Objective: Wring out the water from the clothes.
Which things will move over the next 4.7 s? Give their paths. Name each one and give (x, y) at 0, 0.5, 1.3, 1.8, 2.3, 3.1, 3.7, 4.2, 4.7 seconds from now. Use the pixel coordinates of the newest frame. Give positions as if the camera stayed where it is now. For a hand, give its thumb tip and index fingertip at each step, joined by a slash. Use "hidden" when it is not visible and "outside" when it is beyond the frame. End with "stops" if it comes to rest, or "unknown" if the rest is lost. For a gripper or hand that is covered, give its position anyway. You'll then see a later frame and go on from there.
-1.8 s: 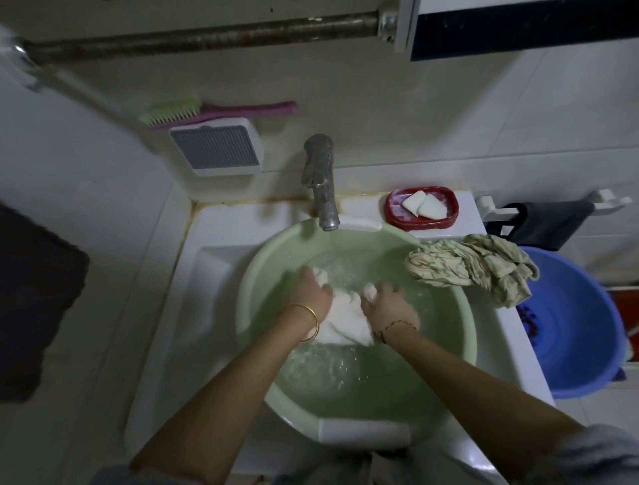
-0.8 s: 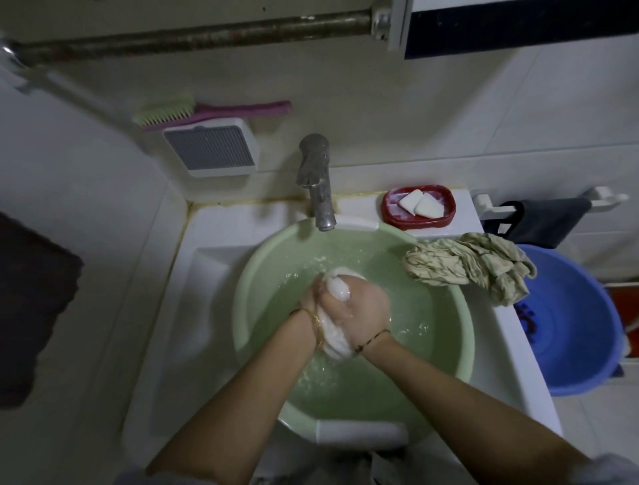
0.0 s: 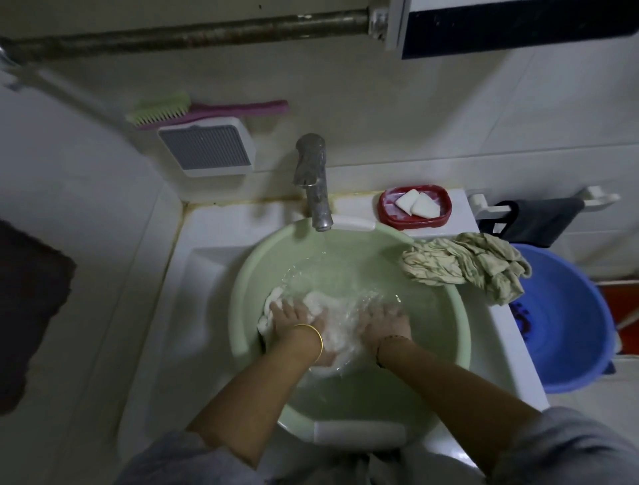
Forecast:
white long-sleeved child's top: (332, 325) (325, 327) (327, 325) (334, 316) (340, 331) (345, 288) (348, 281) (375, 322) (358, 312)
left hand: (331, 345)/(318, 305) (314, 293)/(320, 294) (317, 345)/(318, 294) (322, 269)/(346, 288) (323, 303)/(310, 284) (345, 354)/(326, 277) (322, 249)/(321, 225) (370, 286)/(382, 295) (351, 329)/(366, 274)
right hand: (368, 320)/(375, 295) (348, 304)/(353, 300) (339, 331)/(353, 286) (325, 290)/(336, 308) (363, 287)/(365, 276) (340, 243)/(328, 275) (376, 274)/(361, 288) unknown

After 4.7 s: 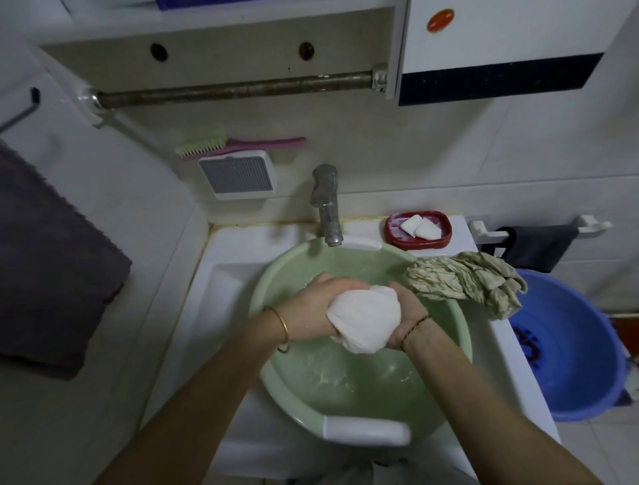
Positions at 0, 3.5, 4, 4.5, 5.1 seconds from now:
white long-sleeved child's top: (364, 317) (377, 274) (366, 266) (373, 276) (471, 239)
left hand: (358, 329)/(371, 280) (377, 246)/(397, 246) unknown
right hand: (370, 291)/(347, 301) (382, 240)/(392, 245) (360, 258)/(366, 262) (362, 264)/(370, 268) (498, 213)/(473, 243)

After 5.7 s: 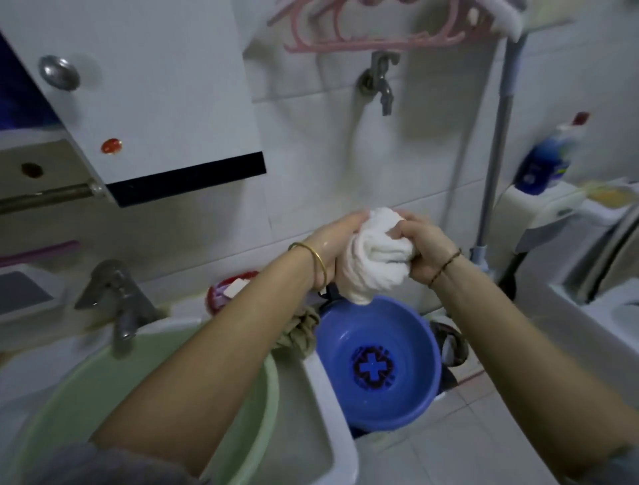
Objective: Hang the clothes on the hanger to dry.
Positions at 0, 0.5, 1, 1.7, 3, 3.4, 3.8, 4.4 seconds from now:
white long-sleeved child's top: (374, 255) (422, 217) (428, 233) (440, 230) (468, 238) (436, 231) (412, 219) (403, 233)
pink plastic hanger with white ends: (399, 15) (399, 15) (399, 15) (399, 15) (399, 15) (399, 15) (399, 15) outside
left hand: (369, 216)/(384, 233) (403, 196)/(405, 181) (429, 187)/(418, 170) (428, 170)/(430, 155) (439, 183)/(435, 185) (405, 158)/(409, 162) (377, 129)/(391, 127) (390, 114)/(401, 118)
right hand: (384, 236)/(377, 216) (429, 204)/(438, 189) (449, 178)/(448, 149) (454, 179)/(453, 159) (474, 137)/(464, 139) (465, 146)/(462, 145) (459, 122)/(442, 119) outside

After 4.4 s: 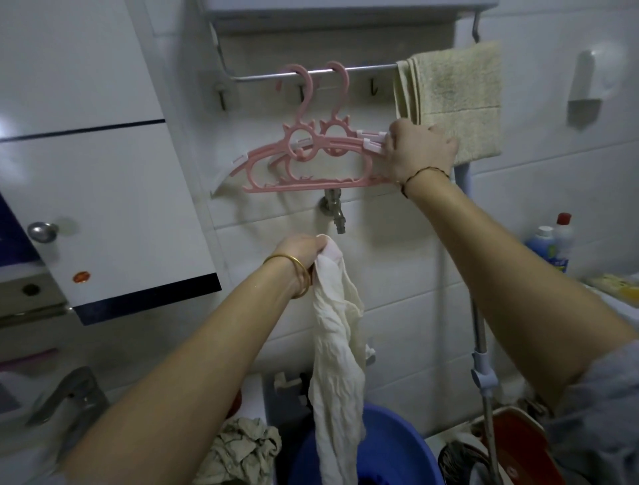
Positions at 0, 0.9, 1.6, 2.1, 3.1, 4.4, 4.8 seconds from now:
white long-sleeved child's top: (337, 360) (368, 363) (386, 389) (371, 384) (385, 385) (376, 385) (382, 383)
pink plastic hanger with white ends: (337, 140) (443, 200) (461, 265) (405, 265) (416, 278) (396, 295) (401, 300)
left hand: (324, 244)/(330, 249) (358, 250)/(361, 259) (370, 279)/(376, 287) (358, 263)/(361, 271) (358, 278)/(366, 282) (345, 269)/(348, 273) (330, 299)/(343, 291)
right hand: (394, 130)/(396, 131) (473, 258)/(464, 263) (401, 298)/(400, 298) (388, 333)/(389, 317) (403, 288)/(392, 303) (384, 314)/(384, 303) (399, 317)/(397, 312)

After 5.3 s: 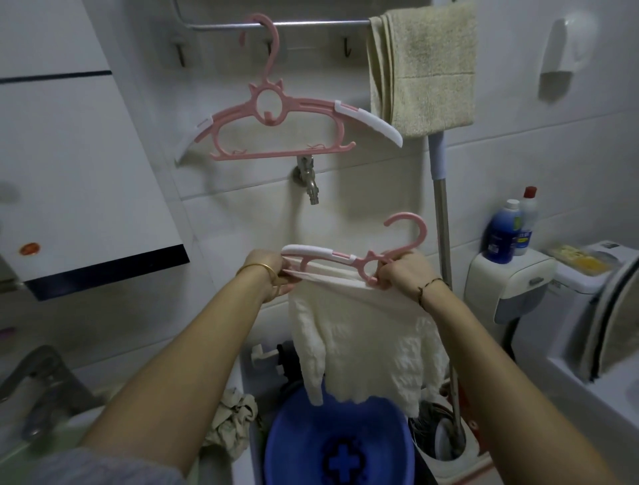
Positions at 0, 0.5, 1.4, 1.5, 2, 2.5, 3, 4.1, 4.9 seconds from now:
white long-sleeved child's top: (361, 342) (365, 356) (349, 339) (342, 334) (350, 329) (352, 328) (360, 312) (366, 314) (458, 278)
pink plastic hanger with white ends: (369, 268) (370, 270) (353, 254) (348, 249) (353, 247) (356, 242) (369, 241) (365, 241) (430, 184)
left hand: (281, 269)/(291, 266) (272, 261)/(284, 263) (319, 254)/(316, 252) (314, 251)/(313, 247) (317, 253)/(316, 247) (335, 248)/(341, 220) (279, 244)/(284, 240) (322, 251)/(327, 246) (342, 138)/(363, 100)
right hand: (378, 280)/(378, 281) (376, 278)/(378, 278) (382, 269)/(381, 256) (388, 255)/(390, 257) (386, 263)/(379, 246) (376, 262)/(374, 259) (389, 254)/(386, 248) (403, 250)/(407, 251) (461, 193)/(471, 203)

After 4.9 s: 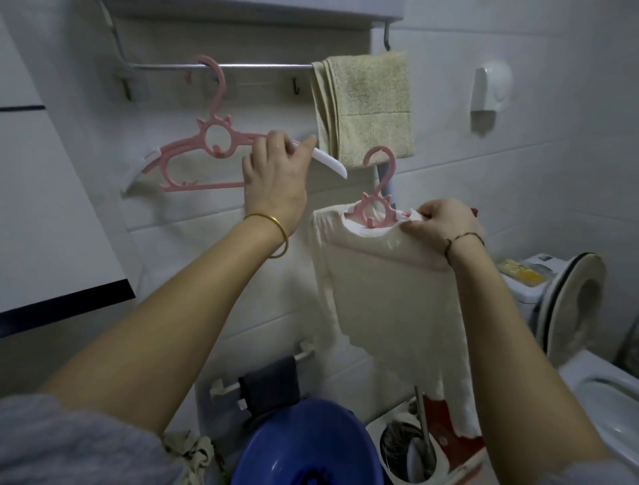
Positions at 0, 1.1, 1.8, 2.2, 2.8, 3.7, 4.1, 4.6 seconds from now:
white long-sleeved child's top: (399, 300) (339, 228) (341, 249) (336, 221) stops
pale green patterned shorts: (190, 455) (190, 455) (190, 455) (190, 455) outside (144, 433) (217, 387) (247, 391)
pink plastic hanger with white ends: (374, 211) (300, 113) (308, 126) stops
left hand: (288, 171)/(306, 136) (256, 158)/(277, 130) (258, 171)/(277, 136) (261, 240)/(276, 212) outside/(94, 477) (182, 468)/(197, 394) (268, 365)/(266, 351) (281, 292)/(281, 285)
right hand: (402, 219)/(412, 227) (337, 98)/(346, 107) (346, 116)/(352, 120) (308, 207)/(299, 199) (132, 445)/(119, 431) (213, 402)/(217, 401) (287, 329)/(275, 357) (288, 292)/(291, 305)

